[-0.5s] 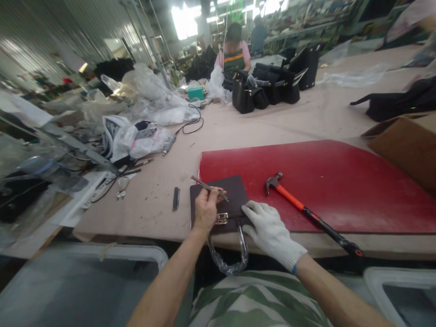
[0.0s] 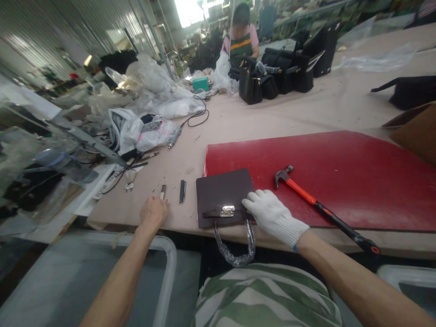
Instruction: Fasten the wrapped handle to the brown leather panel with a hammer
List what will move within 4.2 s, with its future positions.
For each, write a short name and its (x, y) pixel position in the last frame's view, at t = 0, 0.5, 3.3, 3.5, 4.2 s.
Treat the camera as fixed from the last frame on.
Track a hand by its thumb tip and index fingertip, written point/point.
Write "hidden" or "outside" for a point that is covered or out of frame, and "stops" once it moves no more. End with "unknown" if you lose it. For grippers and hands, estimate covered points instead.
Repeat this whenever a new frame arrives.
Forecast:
brown leather panel with wrapped handle: (225, 198) (224, 198) hidden (242, 205) (243, 202)
flat dark metal chisel punch: (182, 191) (182, 191) (200, 196) (219, 203) (221, 206)
left hand: (164, 201)/(161, 204) (204, 218)/(213, 218) (206, 200)/(203, 194) (228, 209)/(224, 203) (230, 209)/(225, 206)

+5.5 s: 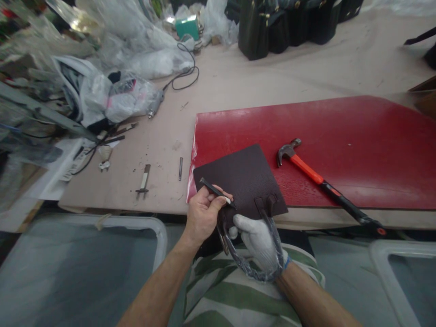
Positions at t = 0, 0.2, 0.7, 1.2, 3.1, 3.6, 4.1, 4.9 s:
claw hammer with orange and black handle: (322, 182) (322, 182) (322, 182) (322, 182) (322, 182) (322, 182) (326, 185) outside
brown leather panel with wrapped handle: (239, 186) (239, 186) (241, 186) (238, 184) (238, 174) (233, 175) stops
flat dark metal chisel punch: (216, 191) (217, 192) (219, 194) (224, 186) (226, 173) (232, 182) (235, 183) (238, 182)
left hand: (227, 196)/(222, 192) (226, 199)/(224, 195) (227, 201)/(229, 198) (229, 194)/(232, 192) (234, 181)/(236, 178) (236, 188)/(240, 185) stops
right hand: (234, 215)/(228, 216) (233, 215)/(229, 220) (234, 216)/(231, 219) (230, 211)/(228, 219) (228, 204)/(225, 210) (264, 250)/(268, 258) (327, 184)/(326, 177) (411, 195)/(365, 186)

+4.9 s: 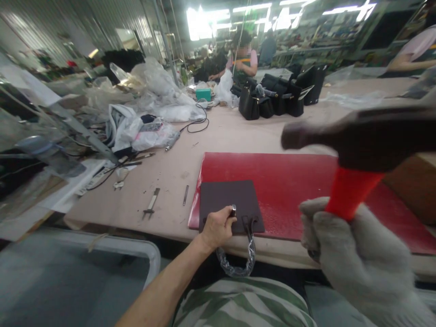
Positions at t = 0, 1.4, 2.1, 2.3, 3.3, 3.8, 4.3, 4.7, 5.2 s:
claw hammer with orange and black handle: (341, 213) (258, 212) (258, 212) (259, 212) (261, 211) (277, 225) (290, 213) (272, 216) (257, 211)
flat dark metal chisel punch: (233, 211) (216, 212) (222, 214) (221, 213) (223, 210) (226, 214) (228, 214) (226, 212) (187, 190)
thin round metal punch: (186, 194) (186, 194) (186, 194) (186, 194) (186, 194) (186, 194) (186, 194) (186, 194) (196, 198)
left hand: (232, 218)/(236, 215) (221, 214)/(222, 210) (226, 216)/(230, 214) (225, 216)/(229, 214) (226, 216)/(229, 213) (227, 219)/(230, 216) (227, 219)/(230, 217) (226, 218)/(229, 215) (195, 192)/(194, 194)
right hand: (308, 214)/(298, 211) (247, 214)/(255, 215) (247, 214)/(256, 215) (247, 213)/(255, 215) (249, 208)/(254, 215) (272, 224)/(276, 235) (279, 219)/(282, 227) (263, 218)/(269, 227) (247, 213)/(254, 216)

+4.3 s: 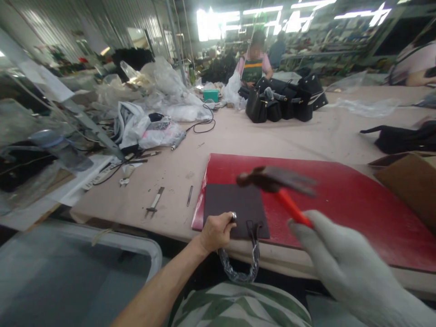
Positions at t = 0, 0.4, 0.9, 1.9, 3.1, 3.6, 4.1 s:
claw hammer with orange and black handle: (305, 223) (281, 223) (263, 215) (264, 217) (281, 212) (295, 234) hidden
flat dark metal chisel punch: (234, 217) (232, 214) (193, 189) (183, 194) stops
thin round metal punch: (189, 195) (189, 195) (200, 199) (230, 209) (235, 218) stops
left hand: (233, 222)/(235, 220) (232, 221)/(235, 218) (201, 192)/(200, 194) (229, 203)/(226, 203) (235, 221)/(239, 221) stops
right hand: (293, 228)/(294, 236) (271, 224)/(277, 234) (252, 217)/(259, 220) (253, 215)/(261, 220) (273, 210)/(279, 224) (288, 237)/(291, 251) unknown

